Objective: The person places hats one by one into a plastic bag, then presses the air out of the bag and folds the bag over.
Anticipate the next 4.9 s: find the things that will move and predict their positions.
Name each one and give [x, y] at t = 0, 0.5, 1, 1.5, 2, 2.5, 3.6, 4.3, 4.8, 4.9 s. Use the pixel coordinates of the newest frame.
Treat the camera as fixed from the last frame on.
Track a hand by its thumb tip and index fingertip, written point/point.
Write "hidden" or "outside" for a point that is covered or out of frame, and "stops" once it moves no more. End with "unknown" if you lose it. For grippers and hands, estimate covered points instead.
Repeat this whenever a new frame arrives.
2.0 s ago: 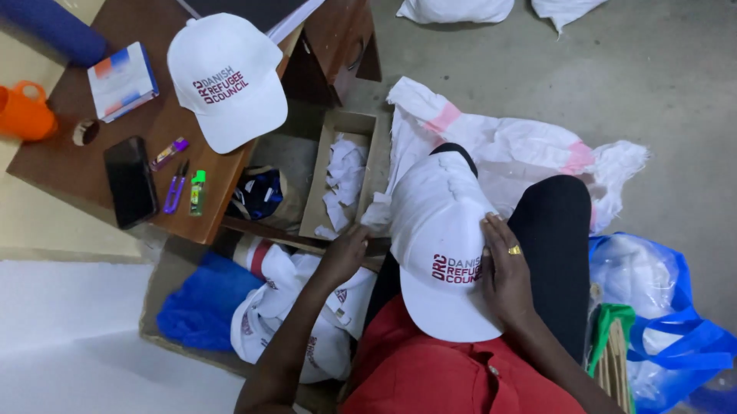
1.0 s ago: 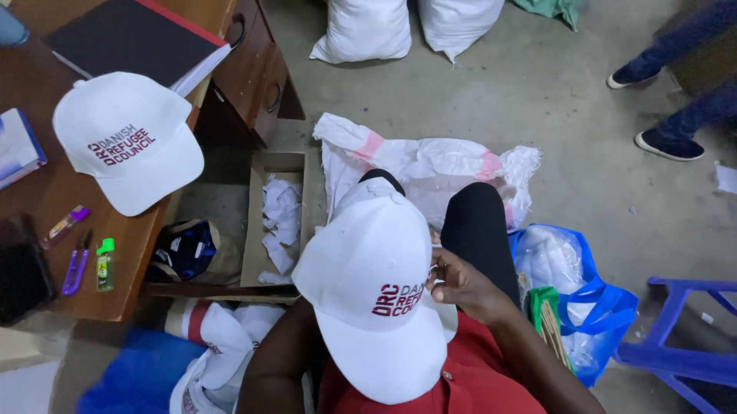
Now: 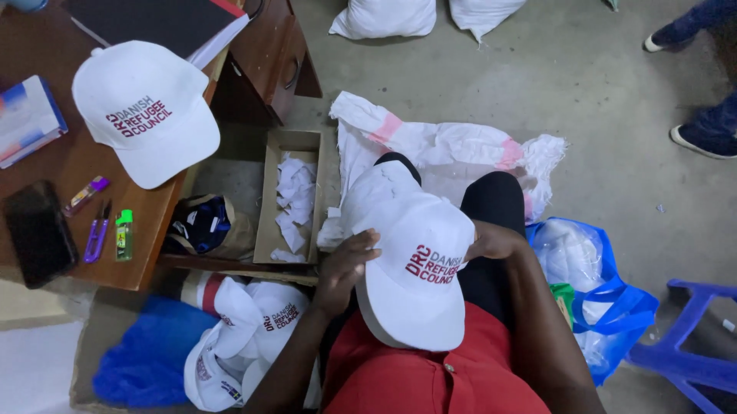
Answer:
stack of white caps: [380, 201] [362, 223] [364, 221] [447, 215] [451, 219] [454, 221] [459, 134] [456, 80] [456, 66] [456, 67]
white cap with logo: [417, 270] [411, 283] [398, 278] [424, 279] hidden hidden hidden hidden hidden hidden
white cap with logo: [276, 316] [276, 316] [280, 318] [264, 260] [477, 260] [439, 301] [447, 237] [451, 199] [451, 180] [450, 180]
left hand: [365, 272]/[384, 256] [340, 299]/[347, 285] [256, 294]/[216, 302] [234, 276]/[229, 281] [467, 335]/[473, 291] [417, 296]/[409, 238] [410, 218]/[407, 213] [410, 194]/[415, 194] [412, 180]/[417, 183] [410, 177]/[416, 175]
right hand: [459, 261]/[448, 250] [421, 257]/[420, 214] [395, 262]/[417, 213] [422, 266]/[413, 248] [484, 268]/[471, 233] [430, 237]/[428, 237] [446, 220]/[447, 229] [452, 205]/[449, 205] [448, 197]/[439, 170] [445, 203]/[437, 169]

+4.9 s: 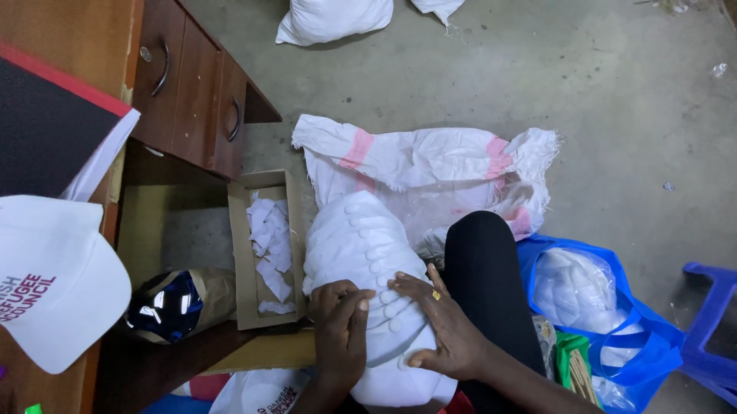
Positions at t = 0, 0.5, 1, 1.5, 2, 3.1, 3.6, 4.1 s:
stack of white caps: [366, 276] [367, 269] [364, 261] [366, 266] [370, 271] [373, 272] [387, 257] [385, 248]
white cap with logo: [401, 382] [395, 372] [397, 353] hidden hidden hidden hidden hidden
left hand: [363, 303]/[372, 292] [361, 285]/[369, 271] [353, 265]/[360, 249] [349, 243]/[353, 231] [341, 227]/[345, 209] [350, 216]/[354, 212] [348, 209]/[352, 211] [347, 209]/[352, 215]
right hand: [406, 367]/[394, 289] [397, 367]/[385, 271] [411, 328]/[389, 243] [399, 322]/[378, 244] [396, 292]/[383, 229] [383, 273]/[372, 219] [418, 214]/[418, 213] [422, 234]/[432, 227]

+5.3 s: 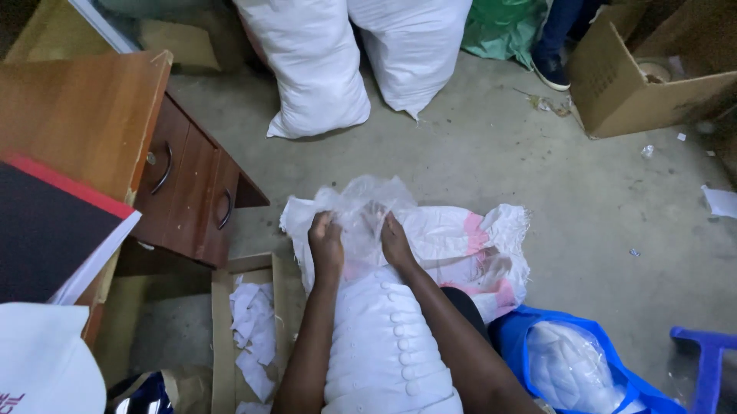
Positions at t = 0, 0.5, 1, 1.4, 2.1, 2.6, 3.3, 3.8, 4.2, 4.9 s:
stack of white caps: [386, 345] [386, 345] [386, 345] [386, 345] [386, 345] [371, 341] [381, 337] [366, 354] [372, 349] [389, 353]
clear plastic bag: [360, 219] [344, 205] [286, 253] [314, 249] [343, 263] [357, 259] [348, 270] [336, 295] [344, 290] [361, 295]
left hand: [340, 226]/[341, 208] [331, 246]/[327, 231] [332, 239]/[318, 227] [343, 245]/[346, 228] [328, 288]/[326, 293] [330, 292]/[325, 283] [326, 328]/[324, 306] [307, 357]/[309, 338] [309, 355]/[311, 329] [342, 364]/[339, 339]
right hand: [382, 217]/[370, 210] [409, 197]/[400, 193] [359, 248]/[349, 213] [381, 212]/[379, 209] [419, 279]/[418, 282] [412, 277]/[413, 253] [431, 290]/[431, 289] [424, 386]/[426, 378] [445, 338]/[448, 333] [445, 377]/[447, 369]

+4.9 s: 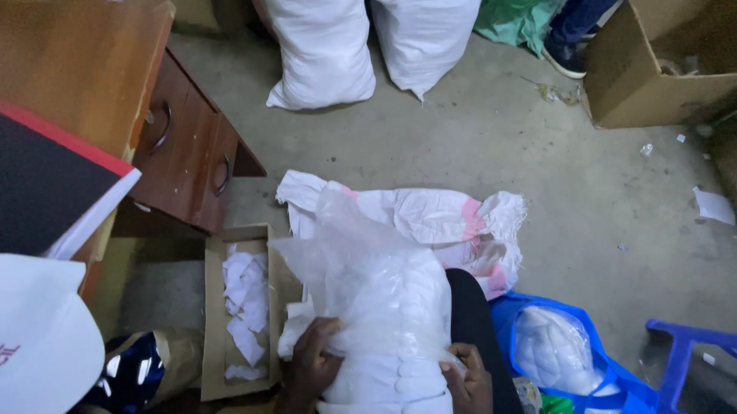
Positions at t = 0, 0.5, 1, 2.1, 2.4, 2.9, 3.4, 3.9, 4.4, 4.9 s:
stack of white caps: [391, 339] [383, 348] [377, 342] [359, 349] [357, 349] [356, 349] [360, 340] [358, 320] [363, 315] [378, 278]
white cap with logo: hidden hidden hidden hidden hidden outside outside [381, 404] [368, 388] [378, 275]
clear plastic bag: [368, 282] [381, 289] [373, 298] [360, 306] [357, 309] [356, 313] [359, 312] [354, 300] [359, 301] [371, 255]
left hand: [344, 348]/[342, 324] [332, 341]/[334, 319] [318, 354]/[328, 326] [320, 371]/[318, 357] [320, 360]/[323, 340] [319, 404]/[315, 384] [356, 384]/[346, 385] [364, 377]/[364, 354] [332, 401]/[313, 367] [349, 266]/[348, 258]
right hand: [443, 365]/[445, 357] [445, 367]/[445, 397] [426, 313]/[415, 325] [421, 372]/[416, 374] [401, 398]/[400, 360] outside/[403, 394] [399, 375]/[406, 373] [393, 368]/[391, 348] [403, 406]/[403, 398] [404, 250]/[400, 242]

